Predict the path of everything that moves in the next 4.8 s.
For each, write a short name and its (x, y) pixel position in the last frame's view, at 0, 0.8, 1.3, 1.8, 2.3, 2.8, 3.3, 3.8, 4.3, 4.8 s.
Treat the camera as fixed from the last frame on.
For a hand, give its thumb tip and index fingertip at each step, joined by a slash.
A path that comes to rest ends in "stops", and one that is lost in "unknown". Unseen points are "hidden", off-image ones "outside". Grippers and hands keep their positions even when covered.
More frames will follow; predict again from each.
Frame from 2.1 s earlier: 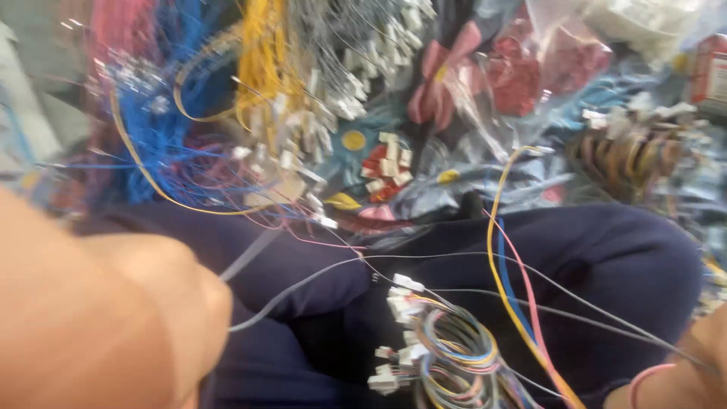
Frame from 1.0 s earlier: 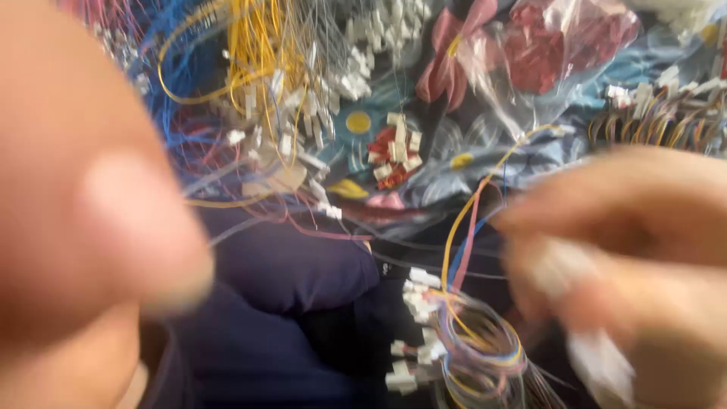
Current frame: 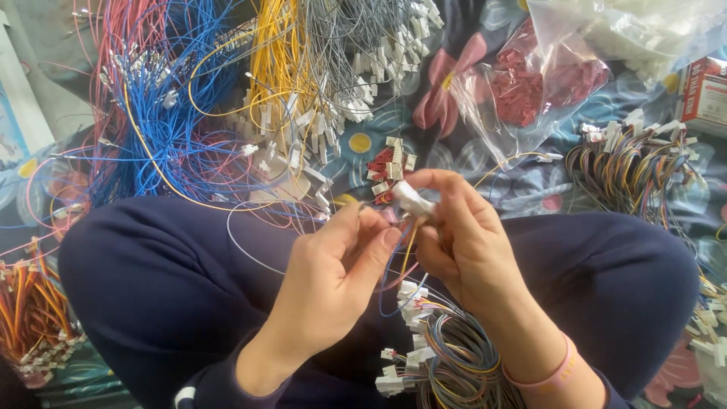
multicolored wire harness with white connectors: (409, 231) (416, 235) (412, 232) (407, 233) (412, 225) (415, 218) (421, 222) (413, 225) (423, 215) (383, 164)
left hand: (391, 235)/(388, 237) (388, 248)/(378, 261) (384, 236)/(378, 249) (387, 234)/(376, 249) (397, 233)/(392, 228) (382, 215)/(380, 222) (388, 226)/(373, 247) (391, 231)/(376, 247) (433, 245)/(409, 196) (406, 164)/(419, 184)
right hand: (450, 189)/(408, 187) (423, 220)/(400, 228) (412, 219)/(395, 223) (406, 220)/(391, 224) (410, 212)/(395, 209) (422, 208)/(397, 200) (425, 209)/(398, 210) (409, 222)/(387, 220) (456, 190)/(407, 173) (378, 244)/(383, 144)

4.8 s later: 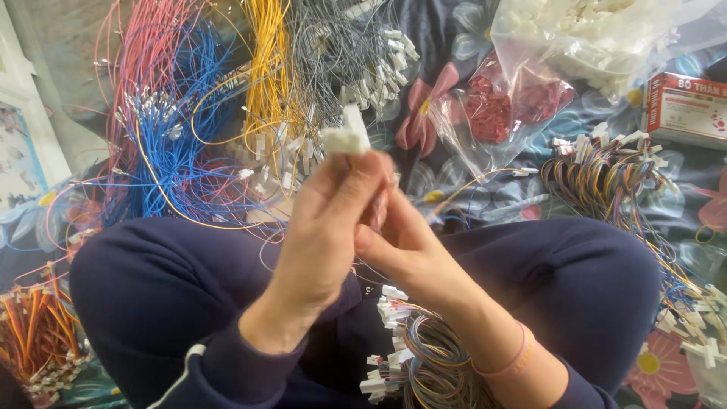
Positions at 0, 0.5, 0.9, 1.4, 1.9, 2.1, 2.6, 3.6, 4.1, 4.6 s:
multicolored wire harness with white connectors: (354, 165) (339, 179) (372, 176) (401, 197) (384, 201) (386, 200) (382, 212) (376, 216) (327, 192) (444, 348)
left hand: (370, 162)/(385, 180) (242, 117)/(261, 137) (356, 126)/(390, 166) (385, 205)/(392, 204) (360, 196)/(371, 167) (365, 191)/(376, 175) (361, 193)/(367, 178) (370, 195)/(361, 189) (290, 156)/(276, 148) (396, 335)/(412, 325)
right hand: (353, 232)/(358, 152) (461, 146)/(450, 175) (407, 177)/(384, 193) (417, 168)/(414, 218) (390, 203)/(382, 200) (393, 197)/(384, 195) (403, 184)/(398, 200) (396, 197)/(381, 207) (426, 239)/(415, 176) outside/(699, 398)

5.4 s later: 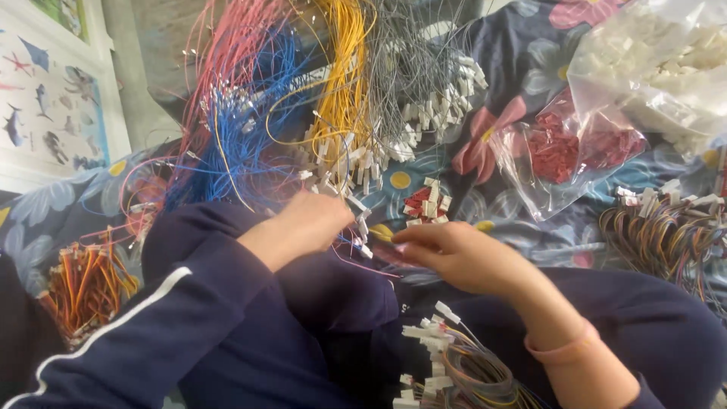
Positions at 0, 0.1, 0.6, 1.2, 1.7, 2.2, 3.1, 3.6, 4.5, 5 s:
pink and blue wires with white connector: (361, 248) (361, 248) (367, 239) (394, 247) (535, 292) (493, 285) (510, 238) (502, 238) (497, 229) (507, 234)
yellow wire with white connector: hidden hidden hidden hidden hidden hidden (451, 199) (429, 203) (438, 211) (433, 206)
left hand: (332, 236)/(335, 232) (334, 234)/(334, 231) (347, 235)/(349, 236) (305, 194)/(315, 166) (264, 191)/(284, 150) (335, 202)/(338, 199) (488, 244)/(491, 232) (483, 249)/(475, 253) (322, 168)/(307, 167) (480, 237)/(480, 244)
right hand: (407, 251)/(395, 245) (392, 265)/(380, 253) (366, 255)/(369, 239) (418, 271)/(423, 275) (614, 350)/(594, 335) (524, 298)/(507, 289) (539, 227)/(515, 220) (520, 232)/(500, 235) (534, 224)/(517, 227) (513, 228)/(513, 210)

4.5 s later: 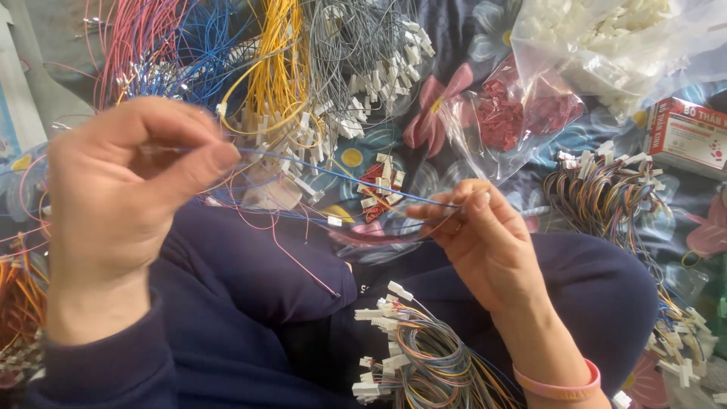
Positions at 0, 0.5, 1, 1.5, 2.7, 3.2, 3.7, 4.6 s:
pink and blue wires with white connector: (437, 207) (452, 209) (453, 210) (453, 212) (451, 217) (451, 218) (462, 212) (521, 217)
yellow wire with white connector: (381, 191) (374, 186) (378, 188) (380, 189) (359, 197) (357, 198) (361, 203) (353, 203)
left hand: (236, 152)/(215, 152) (423, 216)/(423, 223) (414, 210)/(404, 225) (421, 217)/(404, 237) (425, 205)/(413, 224) (417, 205)/(410, 223) (447, 238)/(443, 221) (285, 262)/(298, 273)
right hand: (477, 197)/(461, 202) (458, 203)/(458, 184) (459, 201)/(460, 190) (460, 203)/(466, 193) (442, 214)/(443, 208) (441, 213)/(436, 202) (482, 195)/(428, 182) (647, 171)/(613, 142)

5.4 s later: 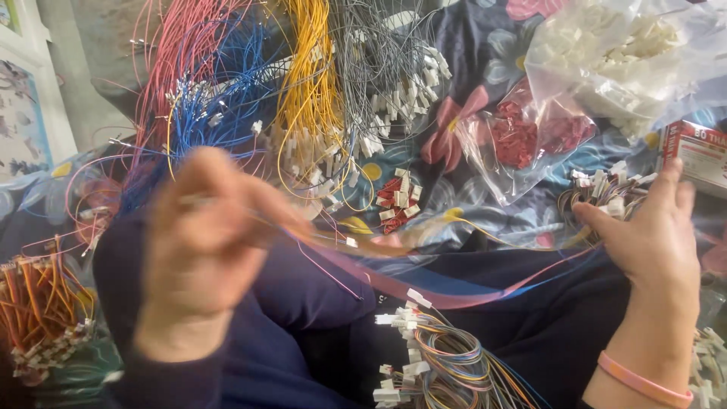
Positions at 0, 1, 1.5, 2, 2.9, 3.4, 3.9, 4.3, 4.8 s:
pink and blue wires with white connector: (443, 290) (421, 243) (427, 227) (434, 226) (441, 218) (436, 220) (430, 216) (428, 221) (429, 223)
yellow wire with white connector: (369, 248) (426, 276) (409, 248) (414, 218) (425, 209) (418, 203) (411, 199) (416, 205) (418, 204)
left hand: (257, 209)/(242, 218) (414, 213)/(412, 215) (407, 194)/(398, 209) (416, 199)/(402, 213) (426, 217)/(411, 218) (419, 208)/(404, 212) (410, 202)/(397, 210) (421, 209)/(411, 216) (419, 212)/(411, 221)
right hand: (576, 203)/(676, 158) (428, 188)/(418, 184) (438, 218)/(424, 198) (439, 206)/(427, 204) (444, 199)/(433, 202) (434, 199)/(433, 205) (434, 192)/(426, 197) (429, 197)/(418, 202) (428, 197)/(422, 205)

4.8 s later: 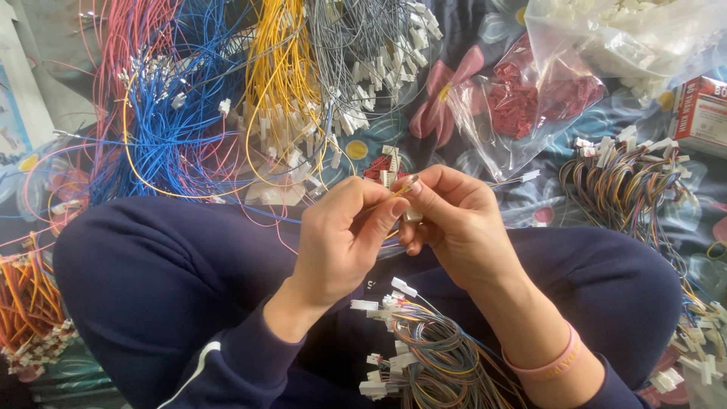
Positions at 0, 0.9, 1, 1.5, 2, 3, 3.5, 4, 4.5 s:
pink and blue wires with white connector: (411, 214) (406, 212) (405, 210) (406, 210) (401, 212) (407, 206) (399, 212) stops
yellow wire with white connector: (398, 193) (385, 201) (383, 199) (361, 196) (362, 197) (371, 197) (369, 200) stops
left hand: (397, 205)/(390, 214) (380, 196)/(380, 210) (375, 198)/(374, 205) (380, 207)/(362, 228) (378, 209)/(365, 228) (395, 217)/(390, 226) (383, 216)/(365, 235) (384, 218)/(364, 238) (384, 221)/(368, 232)
right hand: (410, 183)/(404, 192) (408, 187)/(394, 184) (408, 187)/(393, 184) (411, 185)/(394, 187) (398, 189)/(385, 198) (413, 179)/(401, 185) (400, 186)/(391, 195) (395, 187)/(391, 203) (392, 189)/(384, 202)

